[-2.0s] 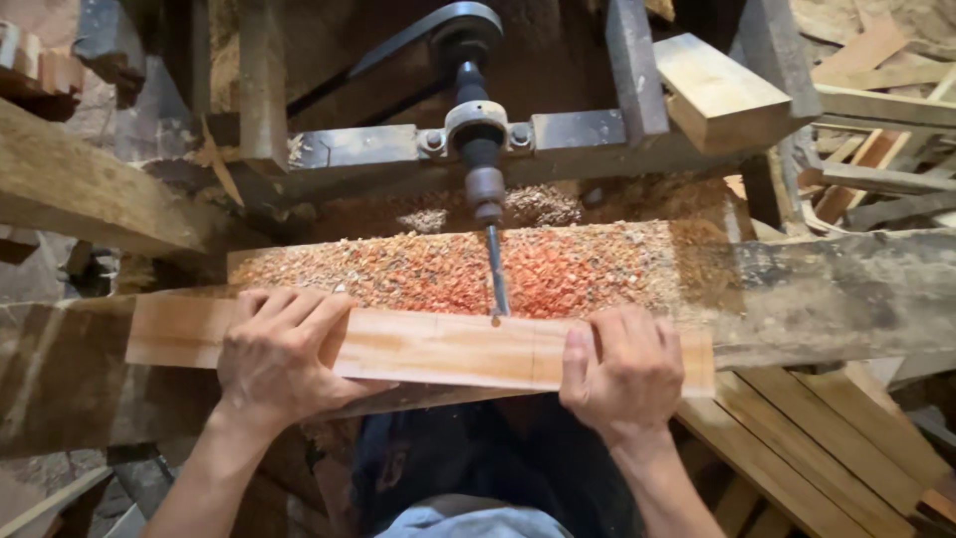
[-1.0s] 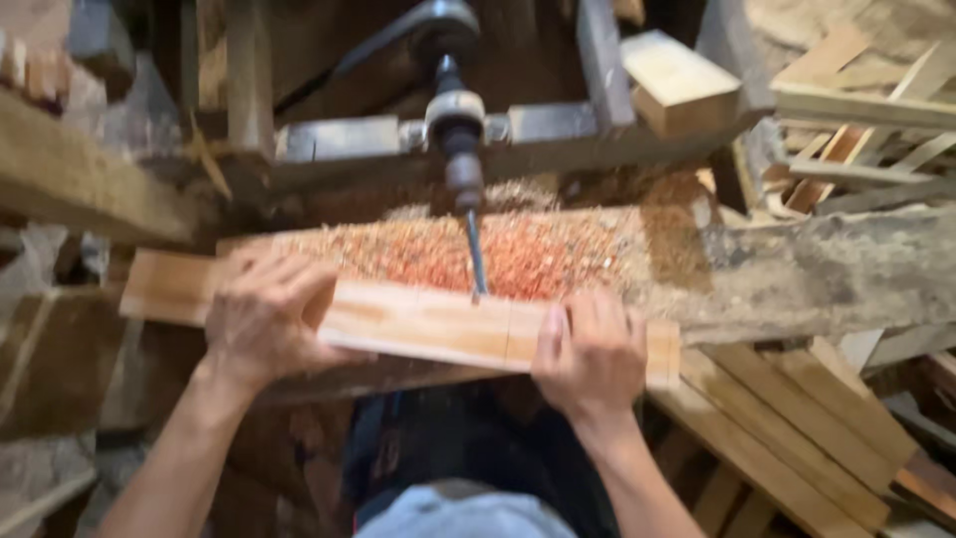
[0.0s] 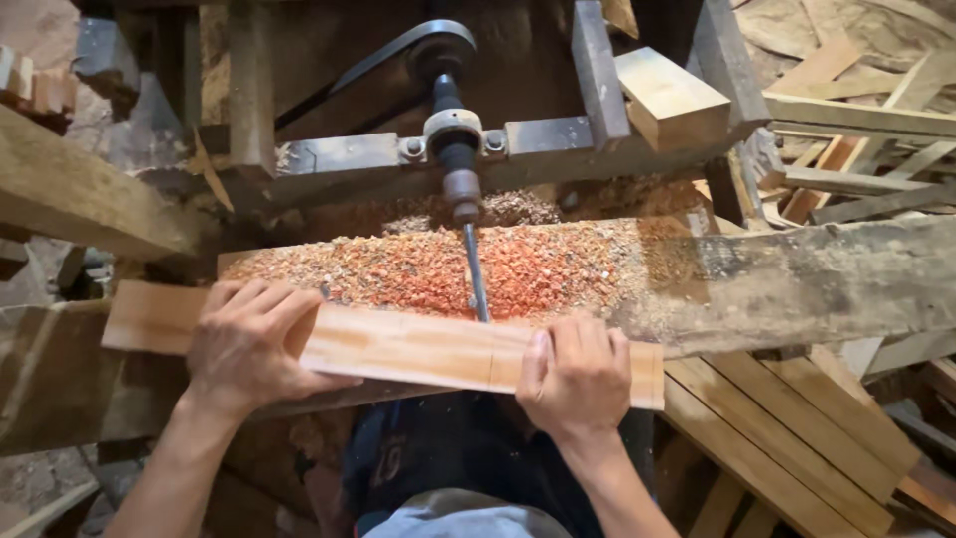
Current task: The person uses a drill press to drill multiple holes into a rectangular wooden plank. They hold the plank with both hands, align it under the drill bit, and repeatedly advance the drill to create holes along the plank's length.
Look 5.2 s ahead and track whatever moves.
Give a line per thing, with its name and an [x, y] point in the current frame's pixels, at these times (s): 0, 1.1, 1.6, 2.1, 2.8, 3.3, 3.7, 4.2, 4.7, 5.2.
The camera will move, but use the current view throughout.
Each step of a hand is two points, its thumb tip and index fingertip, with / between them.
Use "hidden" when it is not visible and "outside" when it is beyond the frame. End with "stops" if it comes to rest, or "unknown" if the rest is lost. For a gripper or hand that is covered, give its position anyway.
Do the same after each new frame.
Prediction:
long pale wooden plank: [385, 345] [390, 340] [419, 342] [427, 340] [435, 335] [451, 351] [462, 349] [472, 349] [470, 350] [480, 383]
left hand: [366, 384]/[317, 310] [376, 380]/[318, 316] [400, 381]/[347, 320] [409, 369]/[355, 310] [416, 367]/[359, 310] [436, 384]/[371, 333] [449, 382]/[378, 331] [451, 384]/[389, 331] [454, 390]/[382, 338] [433, 396]/[396, 380]
right hand: [541, 329]/[548, 331] [540, 313]/[550, 311] [573, 326]/[579, 324] [578, 319]/[586, 321] [585, 322]/[591, 326] [600, 331]/[607, 331] [606, 312]/[611, 308] [612, 314]/[616, 311] [608, 302]/[615, 302] [629, 415]/[660, 363]

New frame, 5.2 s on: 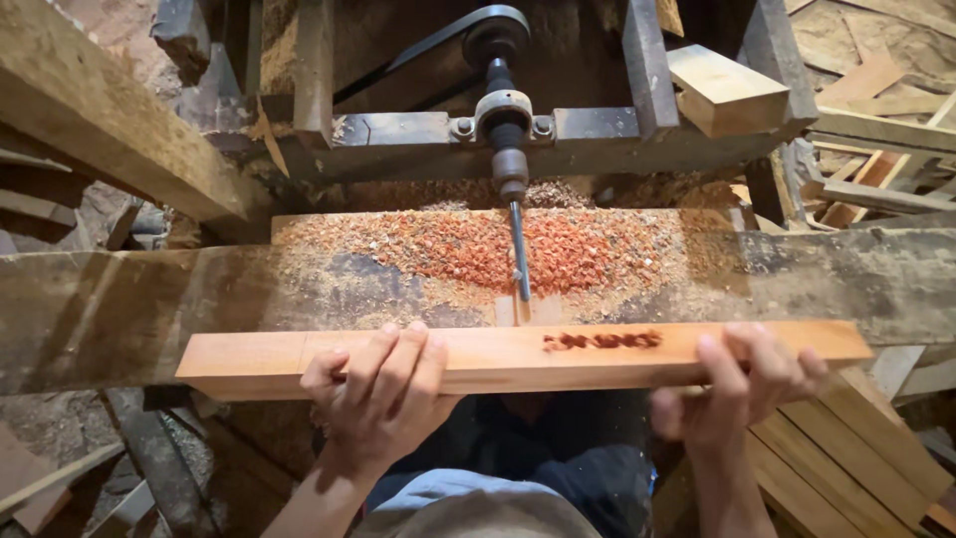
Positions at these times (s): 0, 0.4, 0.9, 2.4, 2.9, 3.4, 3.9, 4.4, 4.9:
long pale wooden plank: [520, 359] [517, 361] [510, 342] [507, 332] [517, 316] [493, 316] [500, 322] [503, 318] [511, 318]
left hand: [470, 370]/[438, 350] [473, 370]/[447, 347] [483, 373]/[419, 311] [477, 364]/[407, 311] [493, 343]/[418, 297] [475, 364]/[400, 315] [475, 352]/[409, 301] [475, 346]/[410, 291] [491, 345]/[416, 291]
right hand: [670, 400]/[704, 352] [601, 374]/[663, 341] [558, 373]/[619, 309] [550, 355]/[613, 297] [560, 350]/[625, 294] [549, 349]/[613, 296] [553, 349]/[610, 288] [550, 347]/[616, 294] [558, 354]/[623, 304]

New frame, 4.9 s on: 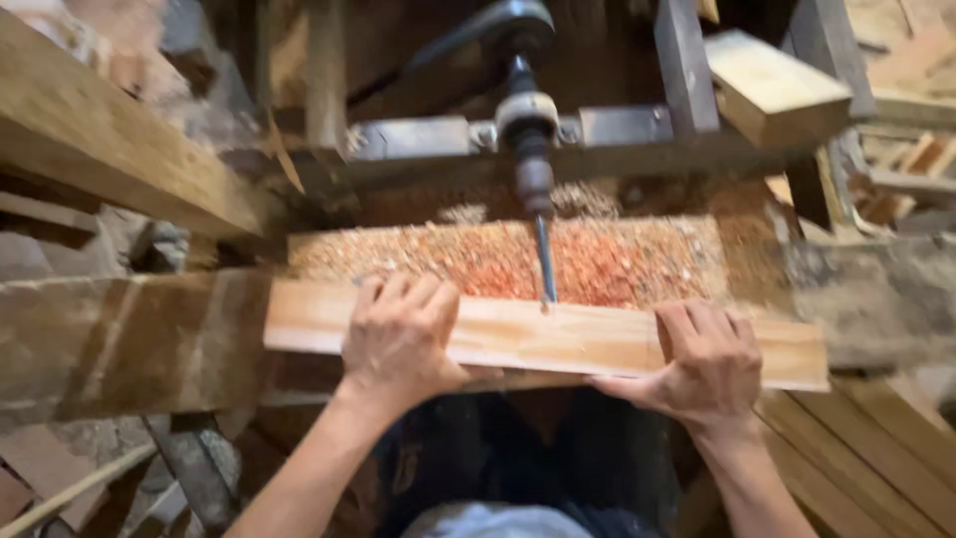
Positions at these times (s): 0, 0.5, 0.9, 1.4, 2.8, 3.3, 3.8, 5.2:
long pale wooden plank: [541, 338] [540, 338] [517, 350] [512, 357] [512, 354] [474, 354] [458, 356] [539, 337]
left hand: [521, 369]/[441, 313] [520, 379]/[438, 339] [498, 387]/[420, 353] [498, 390]/[419, 357] [490, 391]/[416, 355] [454, 406]/[380, 357] [437, 397]/[359, 357] [509, 366]/[438, 308]
right hand: [590, 373]/[659, 320] [592, 360]/[654, 297] [610, 368]/[665, 281] [618, 363]/[677, 296] [607, 364]/[673, 301] [569, 368]/[635, 296] [555, 375]/[623, 308] [621, 384]/[697, 327]

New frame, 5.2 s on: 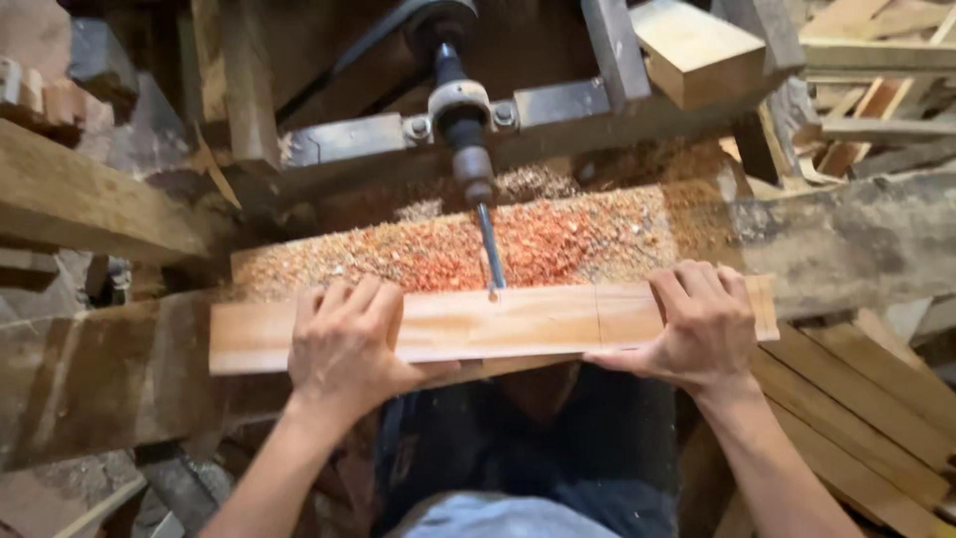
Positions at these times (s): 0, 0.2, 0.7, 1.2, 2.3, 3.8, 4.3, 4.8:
long pale wooden plank: [496, 324] [475, 335] [437, 350] [417, 343] [460, 346] [462, 326] [493, 325] [467, 343]
left hand: [467, 357]/[389, 308] [455, 375]/[376, 337] [418, 393]/[339, 360] [397, 387]/[321, 343] [442, 386]/[363, 354] [427, 370]/[356, 316] [466, 366]/[389, 318] [444, 375]/[365, 348]
right hand: [586, 361]/[655, 295] [571, 344]/[636, 276] [538, 356]/[595, 282] [521, 363]/[586, 292] [560, 354]/[622, 280] [555, 365]/[624, 298] [590, 354]/[653, 288] [563, 349]/[628, 278]

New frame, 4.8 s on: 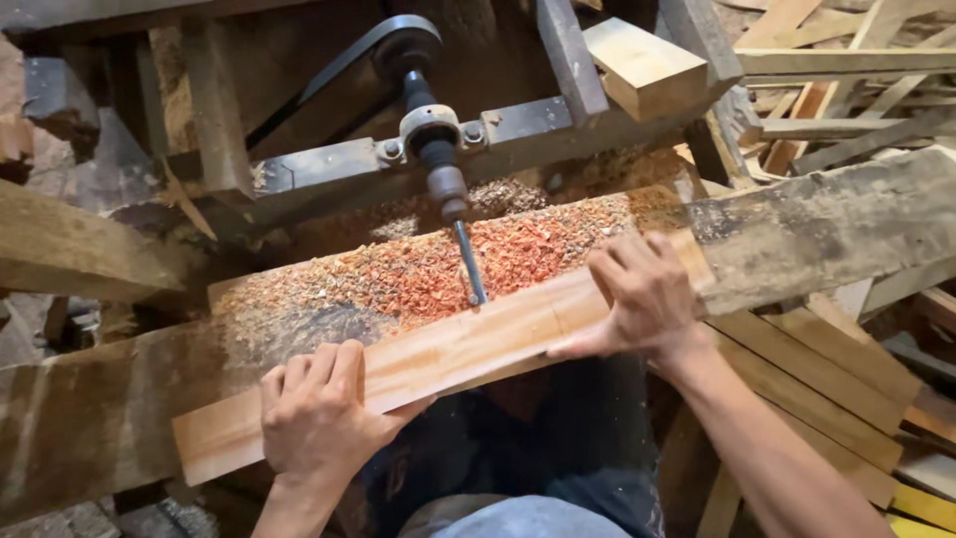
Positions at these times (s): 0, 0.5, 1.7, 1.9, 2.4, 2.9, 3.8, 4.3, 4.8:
long pale wooden plank: [454, 353] [399, 368] [462, 338] [398, 373] [458, 338] [409, 354] [407, 360] [480, 324] [475, 356]
left hand: [434, 386]/[354, 367] [387, 414]/[304, 381] [449, 388]/[367, 350] [408, 400]/[328, 364] [435, 393]/[354, 338] [396, 402]/[315, 364] [399, 409]/[320, 369] [467, 375]/[380, 323] [426, 416]/[378, 368]
right hand: [546, 351]/[601, 279] [499, 368]/[556, 291] [564, 342]/[607, 267] [509, 348]/[558, 285] [550, 349]/[599, 278] [514, 365]/[572, 293] [508, 363]/[562, 285] [571, 335]/[614, 256] [579, 368]/[627, 301]

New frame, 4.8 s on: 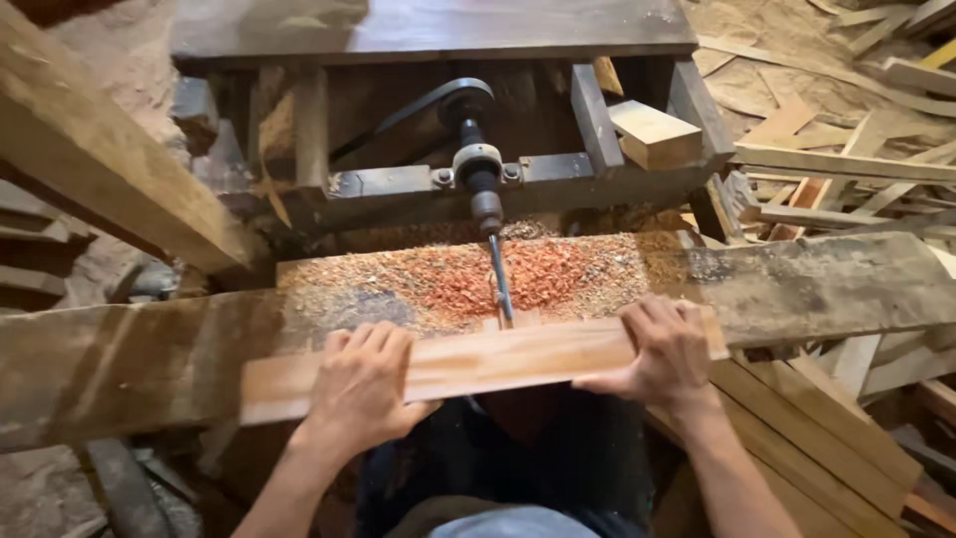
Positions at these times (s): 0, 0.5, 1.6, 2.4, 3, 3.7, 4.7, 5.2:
long pale wooden plank: [487, 362] [462, 361] [460, 363] [615, 339] [633, 338] [616, 337] [612, 335] [606, 322]
left hand: [438, 408]/[403, 358] [412, 392]/[378, 351] [385, 388]/[323, 349] [481, 367]/[448, 332] [457, 344]/[430, 346] [455, 362]/[432, 346] [412, 324]/[413, 310] [419, 330]/[422, 325]
right hand: [578, 387]/[625, 332] [553, 375]/[615, 331] [535, 368]/[574, 327] [640, 365]/[680, 317] [580, 364]/[607, 318] [571, 391]/[582, 316] [549, 388]/[586, 317] [551, 375]/[586, 305]

